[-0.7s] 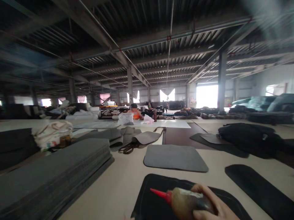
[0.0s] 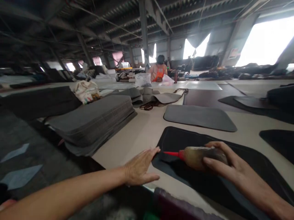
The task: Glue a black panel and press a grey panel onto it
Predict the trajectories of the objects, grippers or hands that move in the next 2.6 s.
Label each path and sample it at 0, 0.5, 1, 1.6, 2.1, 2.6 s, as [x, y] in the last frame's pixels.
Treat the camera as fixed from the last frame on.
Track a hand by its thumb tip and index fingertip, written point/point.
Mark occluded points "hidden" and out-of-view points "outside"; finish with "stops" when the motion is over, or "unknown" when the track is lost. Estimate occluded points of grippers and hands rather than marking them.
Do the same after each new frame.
glue bottle with red nozzle: [200, 158] [186, 160] [178, 158] [176, 157] [177, 156] [184, 157]
left hand: [158, 178]/[159, 149] [157, 174]/[159, 154] [154, 165]/[158, 152] [154, 165]/[158, 152] [154, 166]/[159, 152] [154, 165]/[159, 159]
right hand: [205, 155]/[205, 149] [191, 159]/[190, 150] [181, 157]/[180, 152] [179, 155]/[179, 152] [180, 153]/[180, 151] [187, 154]/[187, 151]

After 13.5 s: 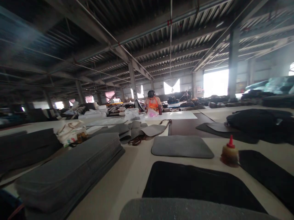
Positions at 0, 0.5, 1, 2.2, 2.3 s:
grey speckled panel: hidden outside [195, 218] [190, 195] [191, 196]

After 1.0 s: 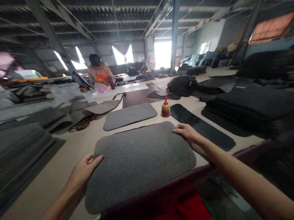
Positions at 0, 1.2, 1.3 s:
grey speckled panel: [142, 162] [140, 150] [140, 150]
right hand: [172, 131]/[177, 132] [174, 127]/[174, 126] [175, 128]/[174, 127]

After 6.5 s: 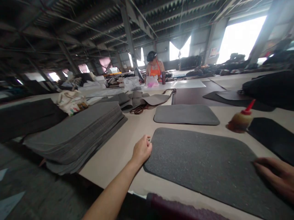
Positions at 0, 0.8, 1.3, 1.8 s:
left hand: [149, 144]/[150, 138] [248, 169]/[233, 151] [196, 154]/[179, 137] [170, 153]/[157, 139]

